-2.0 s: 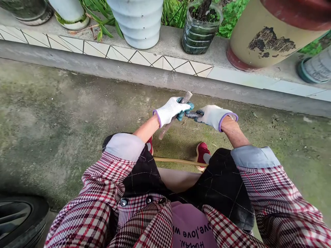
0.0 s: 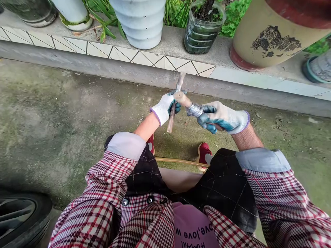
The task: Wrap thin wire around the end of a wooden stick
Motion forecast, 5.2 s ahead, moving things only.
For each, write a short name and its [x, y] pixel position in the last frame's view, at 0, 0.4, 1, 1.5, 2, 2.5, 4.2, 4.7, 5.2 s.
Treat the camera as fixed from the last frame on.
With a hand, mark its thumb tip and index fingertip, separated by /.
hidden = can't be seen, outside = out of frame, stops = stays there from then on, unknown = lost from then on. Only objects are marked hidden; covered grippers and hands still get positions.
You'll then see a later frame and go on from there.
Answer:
wooden stick with thin wire wrapping: [175, 103] [178, 101] [173, 103] [177, 103] [171, 105] [174, 116] [175, 109] [172, 112] [178, 116]
wooden stick with thick wire coil: [198, 112] [197, 124] [192, 131] [199, 109] [206, 93] [208, 92] [206, 96] [189, 132] [197, 112]
left hand: [182, 95]/[182, 94] [186, 103]/[187, 101] [187, 95]/[188, 96] [189, 102]/[188, 101] [183, 96]/[181, 98] [185, 109]/[184, 109] [185, 109]/[187, 101] [182, 103]/[180, 104] [188, 116]/[189, 113]
right hand: [199, 119]/[196, 117] [201, 132]/[199, 130] [197, 141]/[192, 138] [198, 115]/[199, 113] [202, 93]/[201, 96] [203, 96]/[205, 97] [201, 98]/[203, 98] [193, 141]/[192, 138] [194, 118]/[196, 116]

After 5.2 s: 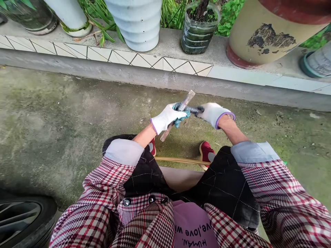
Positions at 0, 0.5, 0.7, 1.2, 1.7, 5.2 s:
wooden stick with thin wire wrapping: [177, 116] [172, 116] [172, 115] [172, 116] [170, 119] [171, 122]
wooden stick with thick wire coil: [197, 111] [188, 120] [182, 136] [194, 113] [195, 100] [192, 126]
left hand: [188, 115]/[188, 112] [180, 102]/[181, 105] [182, 105]/[183, 107] [185, 109]/[185, 106] [178, 101]/[177, 104] [185, 99]/[185, 107]
right hand: [193, 117]/[196, 115] [187, 127]/[189, 125] [185, 141]/[187, 139] [193, 119]/[195, 118] [189, 102]/[192, 104] [184, 125]/[187, 123]

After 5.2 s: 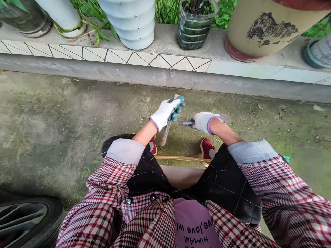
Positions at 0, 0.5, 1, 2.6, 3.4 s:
wooden stick with thin wire wrapping: [170, 121] [170, 121] [165, 128] [170, 123] [165, 123]
wooden stick with thick wire coil: [191, 123] [190, 104] [180, 145] [191, 115] [183, 143]
left hand: [184, 96]/[184, 104] [177, 95]/[175, 100] [189, 109]/[187, 114] [187, 107]/[186, 109] [185, 105]/[183, 109]
right hand: [184, 123]/[187, 121] [184, 109]/[188, 111] [186, 148]/[190, 146] [191, 121]/[193, 120] [189, 146]/[190, 144]

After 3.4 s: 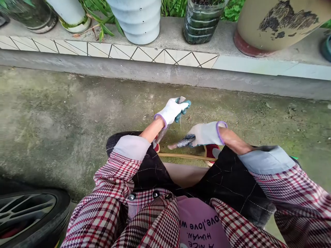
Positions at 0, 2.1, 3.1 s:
wooden stick with thin wire wrapping: [169, 121] [120, 212] [164, 185]
wooden stick with thick wire coil: [186, 142] [206, 112] [210, 147]
left hand: [190, 102]/[188, 107] [135, 185]/[123, 174] [180, 172]/[174, 165]
right hand: [192, 144]/[194, 143] [205, 116]/[208, 113] [173, 171]/[177, 171]

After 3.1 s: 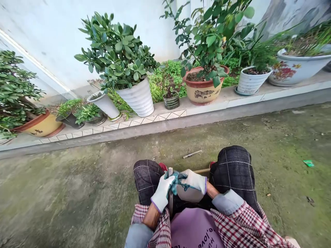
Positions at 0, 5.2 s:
wooden stick with thin wire wrapping: [171, 192] [172, 172]
right hand: [177, 182]/[181, 185] [178, 172]/[177, 174]

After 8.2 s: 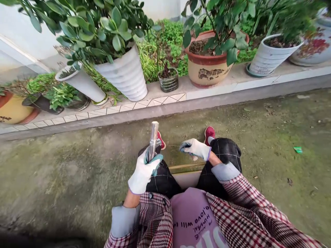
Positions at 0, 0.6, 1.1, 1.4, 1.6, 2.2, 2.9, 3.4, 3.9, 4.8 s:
wooden stick with thin wire wrapping: [152, 150] [114, 141] [106, 150] [125, 120] [165, 122] [134, 140] [165, 154] [173, 174] [174, 175] [180, 175]
wooden stick with thick wire coil: hidden hidden [181, 172] [174, 185] [177, 184] [188, 144] [180, 141] stops
left hand: [162, 156]/[158, 152] [134, 147]/[131, 146] [116, 146]/[119, 150] [139, 120]/[142, 124] [172, 123]/[170, 123] [145, 138]/[143, 141] [172, 159]/[170, 158] [178, 182]/[176, 178] unknown

